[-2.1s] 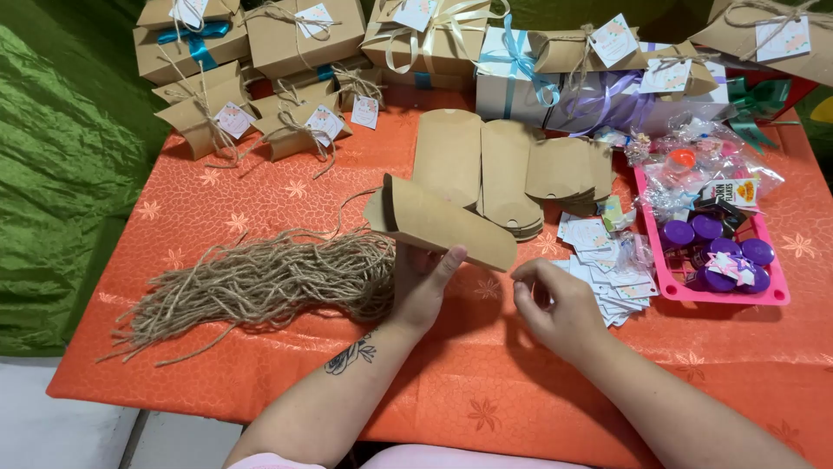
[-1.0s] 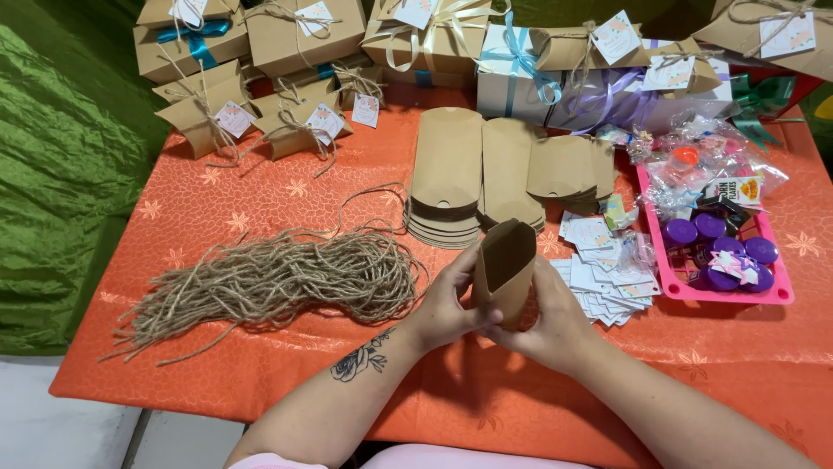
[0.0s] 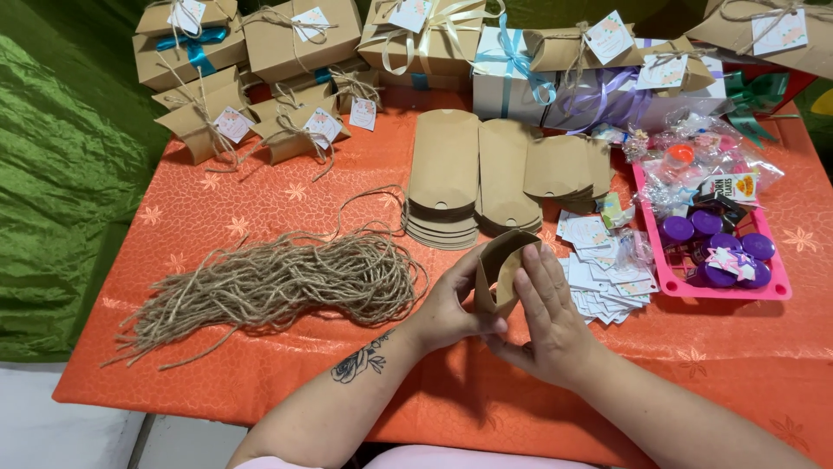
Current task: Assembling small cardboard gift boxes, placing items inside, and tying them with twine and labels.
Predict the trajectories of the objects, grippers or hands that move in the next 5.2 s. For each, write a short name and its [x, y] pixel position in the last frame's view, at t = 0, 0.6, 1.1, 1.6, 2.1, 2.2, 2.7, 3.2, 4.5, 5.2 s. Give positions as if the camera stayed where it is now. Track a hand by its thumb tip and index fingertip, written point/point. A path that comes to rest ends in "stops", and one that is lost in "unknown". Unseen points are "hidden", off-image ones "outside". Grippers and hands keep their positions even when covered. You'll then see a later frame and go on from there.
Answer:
kraft cardboard pillow box: [504, 276] [507, 282] [510, 291] [509, 283] [507, 282] [507, 282] [508, 282] [507, 281] [531, 269] [527, 270]
left hand: [507, 325]/[510, 239] [513, 348]/[514, 242] [514, 356]/[518, 250] [515, 347]/[516, 245] [514, 345]/[514, 245] [514, 345]/[513, 244] [514, 343]/[514, 244] [513, 346]/[514, 245] [474, 248]/[527, 288] [511, 300]/[504, 245]
right hand: [486, 330]/[518, 276] [507, 328]/[534, 250] [507, 331]/[527, 244] [508, 321]/[500, 285] [499, 322]/[510, 272] [499, 324]/[514, 259] [501, 322]/[504, 285] [497, 326]/[513, 269] [578, 251]/[583, 225] [581, 249]/[578, 224]

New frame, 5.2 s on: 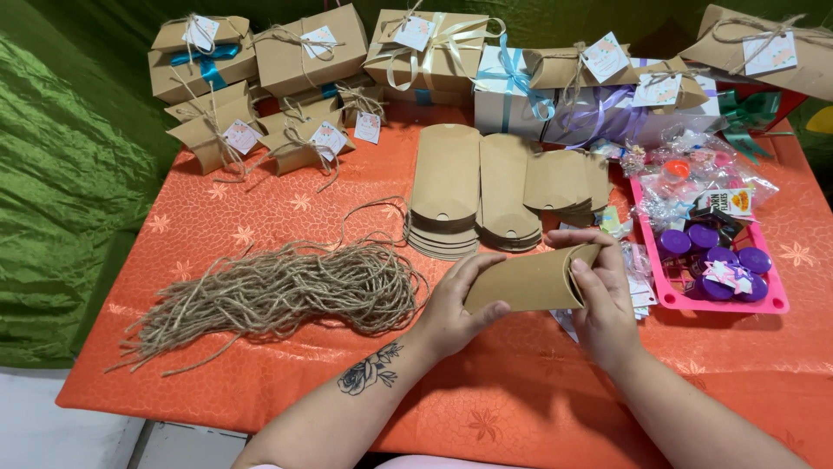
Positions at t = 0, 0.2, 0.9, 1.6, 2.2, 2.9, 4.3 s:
kraft cardboard pillow box: [527, 280] [512, 264] [499, 286] [511, 283] [515, 288] [513, 292] [512, 275]
small purple tub: [674, 245] [674, 245] [674, 245] [674, 245] [675, 243] [521, 261] hidden
left hand: [511, 309]/[505, 255] [507, 294]/[466, 227] [530, 351]/[491, 239] [529, 336]/[498, 242] [525, 335]/[508, 245] [524, 335]/[509, 246] [507, 297]/[500, 249]
right hand: [580, 260]/[577, 236] [568, 255]/[567, 219] [515, 281]/[500, 258] [528, 276]/[514, 254] [676, 254]/[683, 225] [544, 272]/[535, 242] [511, 296]/[523, 232]

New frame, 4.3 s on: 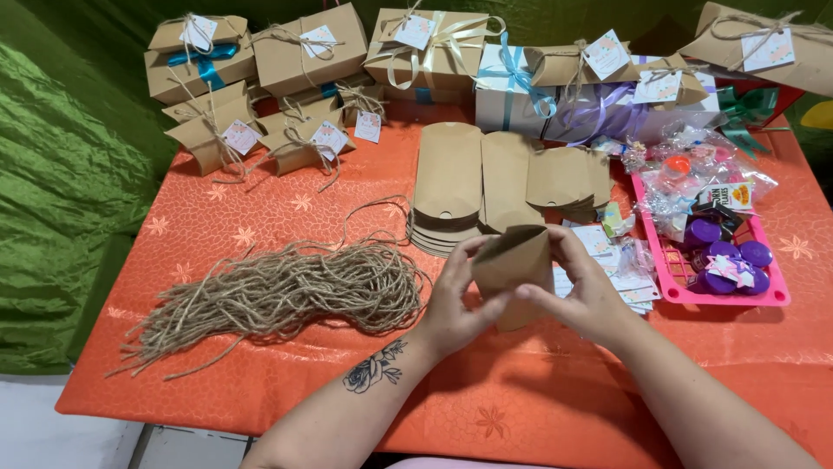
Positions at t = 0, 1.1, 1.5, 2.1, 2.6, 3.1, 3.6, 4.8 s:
kraft cardboard pillow box: [515, 274] [507, 299] [518, 271] [506, 292] [514, 299] [520, 299] [519, 272] [472, 316]
left hand: [511, 295]/[503, 248] [486, 288]/[505, 262] [517, 300]/[502, 262] [502, 310]/[514, 281] [500, 293]/[497, 283] [501, 293]/[492, 272] [512, 289]/[481, 234] [369, 204]/[383, 186]
right hand: [515, 294]/[526, 230] [531, 287]/[505, 274] [560, 269]/[541, 227] [541, 275]/[526, 255] [548, 280]/[543, 275] [543, 271]/[550, 268] [536, 258]/[558, 242] [399, 257]/[402, 255]

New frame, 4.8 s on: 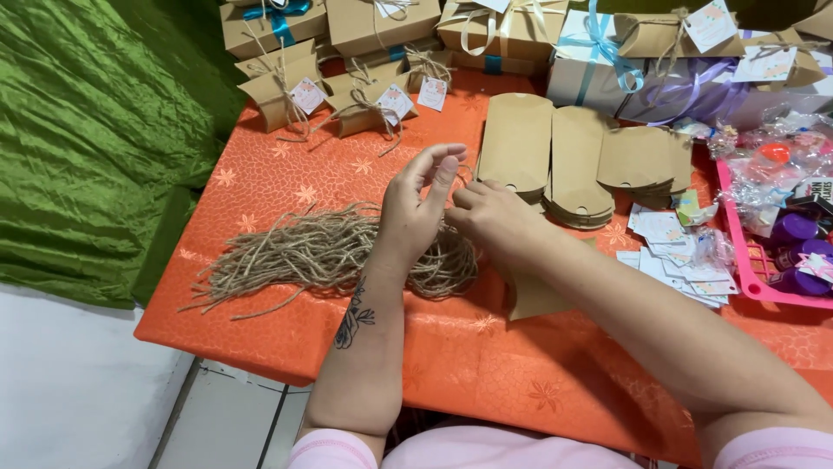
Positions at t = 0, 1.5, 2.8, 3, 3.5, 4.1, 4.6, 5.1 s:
piece of jute twine: [456, 208] [598, 181] [566, 227] [553, 237] [553, 232] [558, 203] [566, 194] [598, 175]
left hand: [453, 161]/[466, 145] [516, 216]/[538, 207] [552, 222]/[563, 214] [529, 206]/[541, 190] [501, 195]/[476, 170] [440, 167]/[448, 153] [444, 154]/[447, 134] [548, 254]/[555, 230]
right hand: [460, 224]/[465, 221] [701, 174]/[714, 163] [569, 245]/[550, 251] [567, 258]/[559, 247] [579, 255]/[575, 247] [648, 207]/[641, 211] [613, 219]/[609, 230] [659, 195]/[649, 195]

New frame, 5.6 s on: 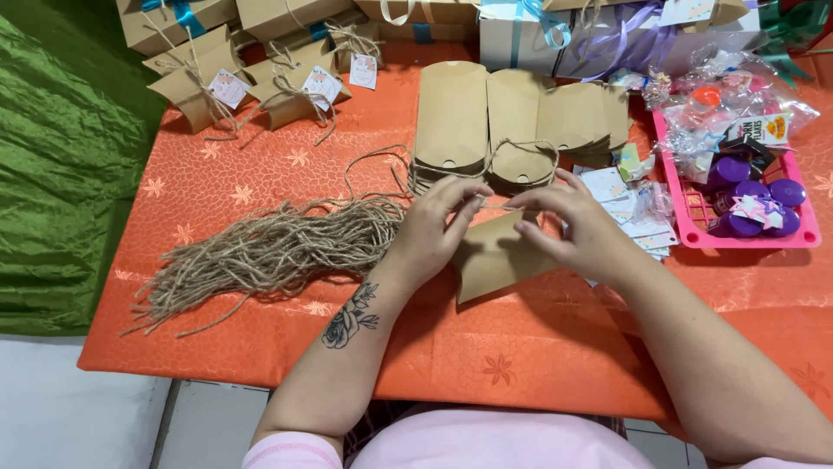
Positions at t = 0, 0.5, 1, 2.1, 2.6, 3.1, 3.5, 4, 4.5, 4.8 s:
kraft cardboard pillow box: [505, 255] [505, 255] [501, 253] [505, 227] stops
piece of jute twine: [518, 169] [510, 183] [440, 236] [504, 231] [504, 224] [505, 215] [495, 215] [505, 211] [519, 219] [511, 195]
left hand: [481, 200]/[491, 189] [429, 213]/[438, 209] [431, 232]/[444, 230] [464, 257]/[457, 199] [435, 214]/[463, 195] [460, 194]/[462, 184] [486, 205]/[487, 174] [502, 234]/[512, 175] [511, 227]/[500, 220] [495, 204]/[484, 212]
right hand: [518, 227]/[508, 203] [556, 195]/[544, 194] [532, 265]/[536, 208] [551, 220]/[565, 237] [581, 212]/[562, 198] [554, 192]/[551, 174] [548, 206]/[516, 177] [512, 203]/[494, 221] [550, 172]/[517, 203] [536, 193]/[544, 183]

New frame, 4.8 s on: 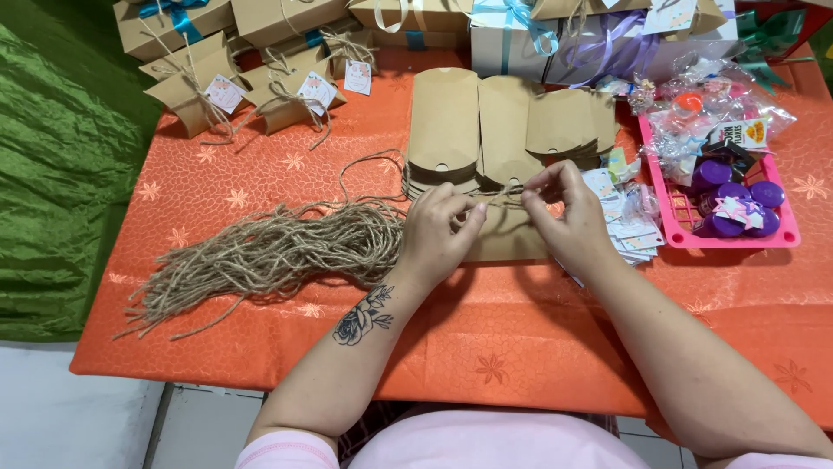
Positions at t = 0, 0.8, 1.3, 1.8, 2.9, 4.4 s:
piece of jute twine: [502, 198] [491, 220] [501, 202] [498, 212] [527, 208] [508, 219]
left hand: [486, 207]/[476, 214] [483, 205]/[487, 215] [466, 207]/[469, 202] [442, 210]/[443, 204] [498, 240]/[514, 209] [478, 203]/[502, 207]
right hand: [526, 195]/[534, 185] [509, 221]/[502, 223] [553, 168]/[559, 202] [566, 200]/[579, 210] [578, 170]/[543, 169] [581, 208]/[589, 196]

